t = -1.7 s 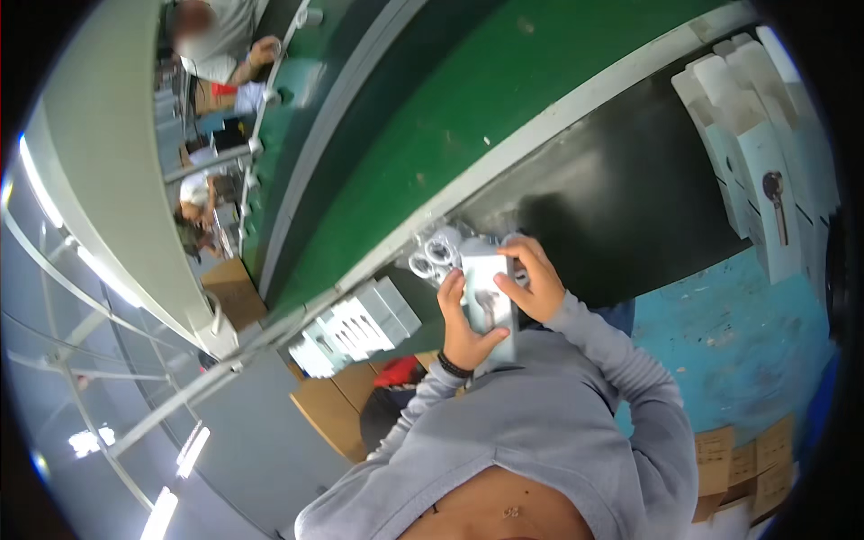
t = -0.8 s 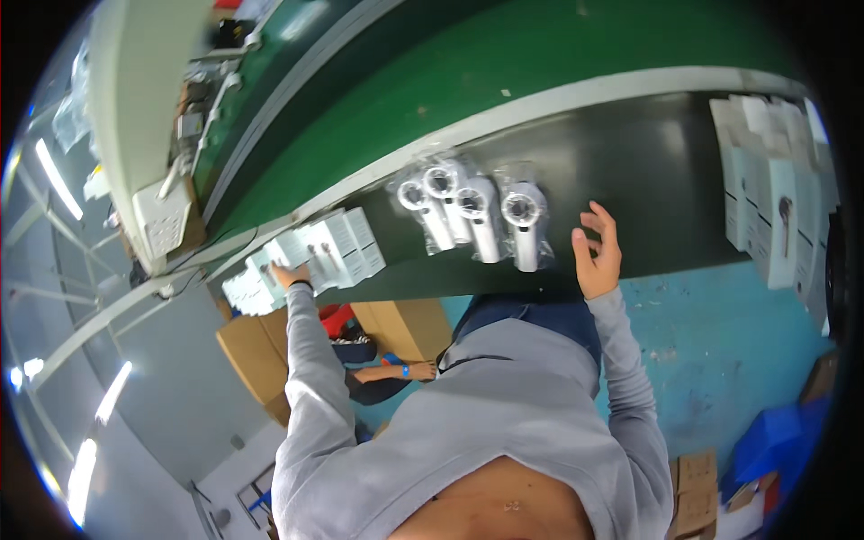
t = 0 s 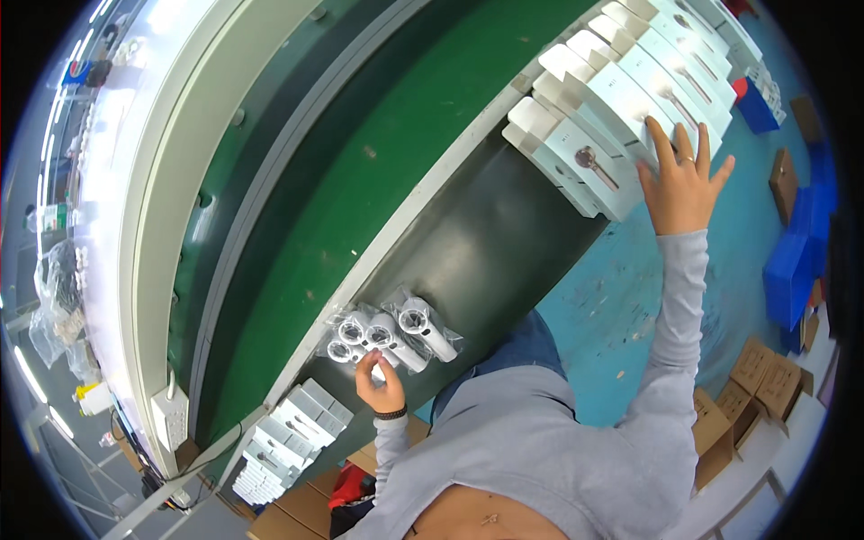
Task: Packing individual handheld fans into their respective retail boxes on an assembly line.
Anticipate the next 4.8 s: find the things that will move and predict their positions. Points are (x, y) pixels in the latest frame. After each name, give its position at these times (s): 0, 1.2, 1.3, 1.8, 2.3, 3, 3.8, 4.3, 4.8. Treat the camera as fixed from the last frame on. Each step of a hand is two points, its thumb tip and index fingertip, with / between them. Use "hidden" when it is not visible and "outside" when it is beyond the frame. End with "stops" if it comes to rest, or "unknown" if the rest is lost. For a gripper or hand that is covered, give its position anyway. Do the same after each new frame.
pale blue retail fan box: (637, 119) (368, 367) (370, 365) (378, 363) (382, 357) (385, 352) (403, 348) (430, 355) (460, 355)
white handheld fan in plastic bag: (427, 329) (417, 330) (417, 334) (429, 344) (435, 347) (459, 326) (430, 276) stops
left hand: (382, 361)/(369, 353) (376, 372)/(353, 353) (377, 368)/(355, 348) (388, 367)/(367, 346) (398, 367)/(369, 339) (405, 370)/(366, 338) (426, 363)/(385, 336) (448, 366)/(406, 344) (470, 358)/(435, 338)
right hand: (648, 165)/(650, 122) (396, 335)/(398, 310) (399, 330)/(400, 309) (401, 338)/(406, 325) (415, 325)/(421, 326) (446, 283)/(461, 277) (399, 231)/(421, 236) (411, 224)/(417, 231) (411, 225)/(419, 230)

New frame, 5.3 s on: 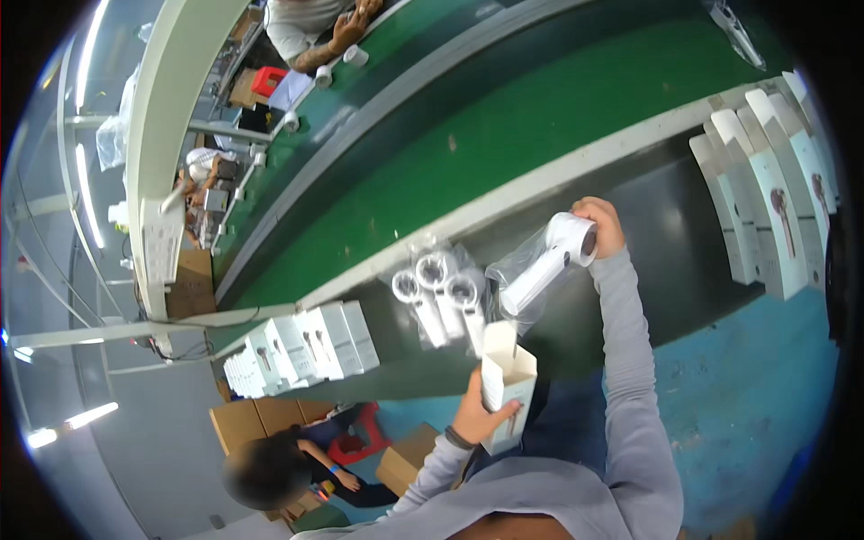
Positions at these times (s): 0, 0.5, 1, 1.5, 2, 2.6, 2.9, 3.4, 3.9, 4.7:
pale blue retail fan box: (508, 391) (485, 414) (503, 374) (486, 348) (471, 351) (481, 345) (477, 336) (502, 327) (508, 320) (510, 305)
white handheld fan in plastic bag: (547, 265) (550, 376) (602, 304) (505, 335) (490, 301) hidden hidden hidden hidden hidden
left hand: (516, 405)/(494, 365) (496, 439)/(469, 382) (513, 406)/(489, 335) (497, 398)/(493, 328) (476, 352)/(484, 295) (483, 356)/(492, 303) (485, 370)/(494, 316) (509, 358)/(504, 300) (512, 355)/(502, 298) (522, 321)/(503, 267)
right hand: (578, 208)/(583, 221) (596, 342)/(623, 350) (642, 289)/(673, 293) (499, 332)/(517, 327) (475, 251)/(503, 270) (495, 316)/(494, 317) (488, 328)/(490, 325) (537, 323)/(521, 303) (531, 322)/(521, 293) (550, 264)/(556, 254)

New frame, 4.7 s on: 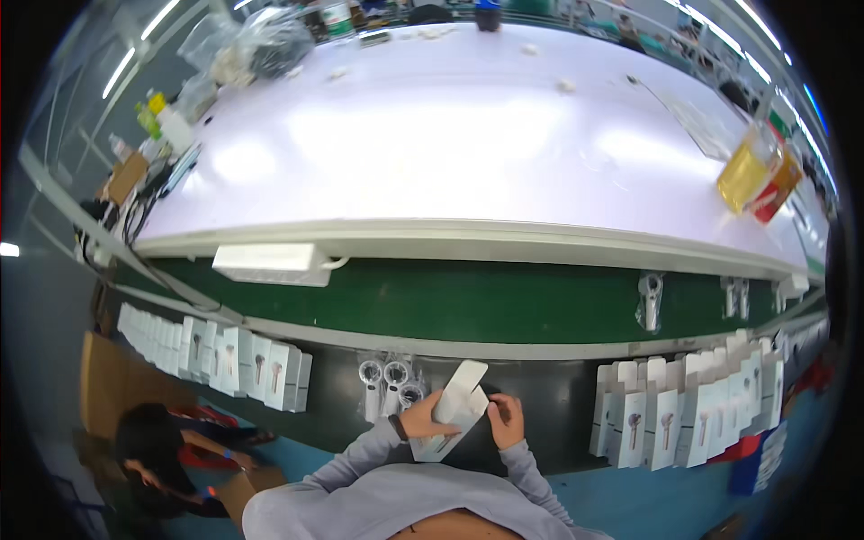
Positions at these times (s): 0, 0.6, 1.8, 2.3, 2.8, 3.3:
pale blue retail fan box: (451, 418) (454, 425) (452, 432) stops
left hand: (457, 430)/(455, 394) (455, 427)/(439, 385) (450, 404)/(437, 374) (449, 400)/(455, 397) (449, 396)/(451, 391) (454, 400)/(456, 395)
right hand: (487, 405)/(492, 401) (469, 407)/(477, 391) (465, 403)/(462, 402) (464, 402)/(458, 392) (460, 395)/(459, 395) (465, 400)/(467, 403)

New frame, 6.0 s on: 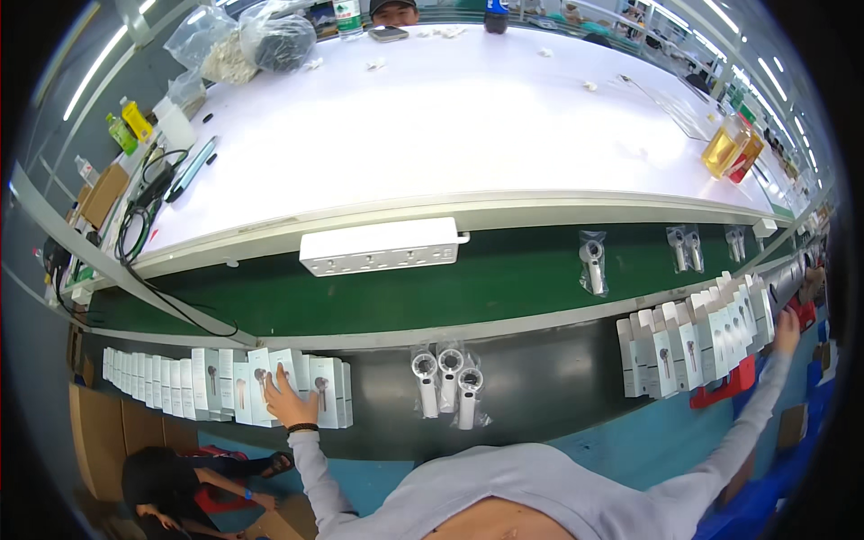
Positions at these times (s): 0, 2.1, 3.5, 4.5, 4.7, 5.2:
white handheld fan in plastic bag: (468, 396) (468, 396) (471, 392) (496, 406) (503, 395) (568, 360)
left hand: (315, 391)/(285, 365) (445, 393)/(419, 372) (434, 398)/(413, 384) (434, 398)/(412, 380) (440, 401)/(418, 370) (451, 423)/(425, 376)
right hand: (790, 318)/(793, 313) (653, 290)/(668, 292) (447, 377)/(460, 358) (499, 375)/(503, 383) (519, 366)/(522, 372) (626, 337)/(618, 336)

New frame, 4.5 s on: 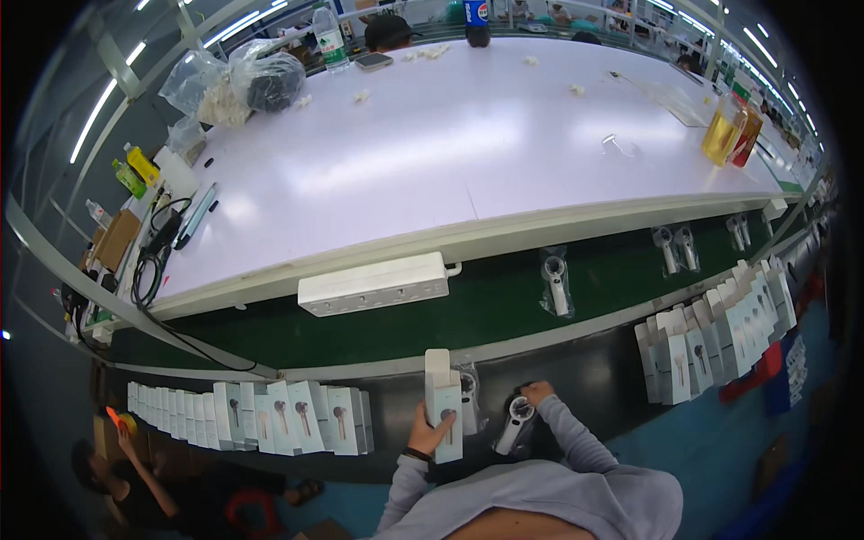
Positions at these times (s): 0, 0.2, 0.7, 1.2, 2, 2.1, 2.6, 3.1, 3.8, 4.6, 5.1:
pale blue retail fan box: (444, 413) (447, 406) (459, 413) (460, 410) (503, 421) (498, 422) (498, 426) (488, 430) (489, 438) (480, 439) (480, 437)
white handheld fan in plastic bag: (516, 421) (522, 410) (581, 375) (574, 382) (544, 375) (527, 378) hidden hidden hidden hidden hidden
left hand: (452, 416)/(431, 399) (456, 419)/(435, 389) (466, 441)/(439, 396) (456, 444)/(441, 402) (506, 449)/(493, 405) (508, 439)/(494, 399) (507, 444)/(500, 407) (501, 442)/(489, 412) (497, 450)/(483, 430) (492, 442)/(479, 428) (493, 439)/(479, 425)
right hand: (520, 389)/(525, 397) (540, 379)/(543, 384) (640, 345)/(633, 344) (624, 355)/(619, 361) (539, 363)/(554, 379) (525, 371)/(539, 384) (510, 418)/(508, 417) (502, 412)/(501, 410) (503, 427)/(503, 422) (501, 426)/(500, 419) (497, 418)/(497, 416)

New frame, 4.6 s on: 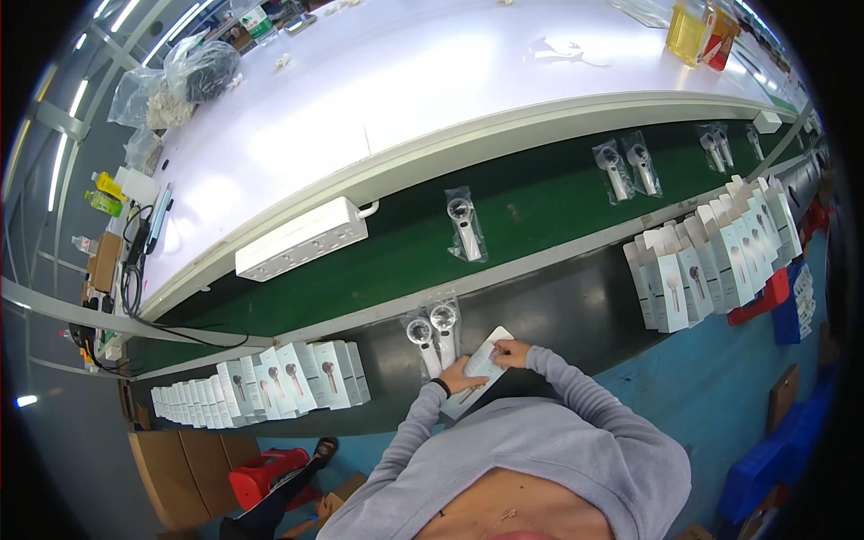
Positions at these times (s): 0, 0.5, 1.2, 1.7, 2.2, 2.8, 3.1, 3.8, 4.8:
pale blue retail fan box: (474, 378) (473, 376) (440, 351) (421, 367) (418, 376) (472, 360) (476, 371) (491, 370) (530, 325)
white handheld fan in plastic bag: hidden hidden (536, 295) (523, 320) (539, 312) (483, 338) (482, 350) (503, 343) (595, 385)
left hand: (485, 380)/(473, 366) (485, 377)/(472, 363) (441, 373)/(420, 344) (433, 383)/(407, 354) (437, 391)/(404, 365) (483, 383)/(457, 343) (489, 380)/(465, 344) (497, 379)/(476, 336) (530, 344)/(520, 315)
right hand: (493, 363)/(493, 355) (488, 354)/(490, 352) (583, 278)/(579, 275) (569, 299)/(565, 295) (589, 295)/(584, 291) (496, 339)/(493, 335) (477, 356)/(476, 352) (501, 347)/(508, 346) (612, 364)/(614, 374)

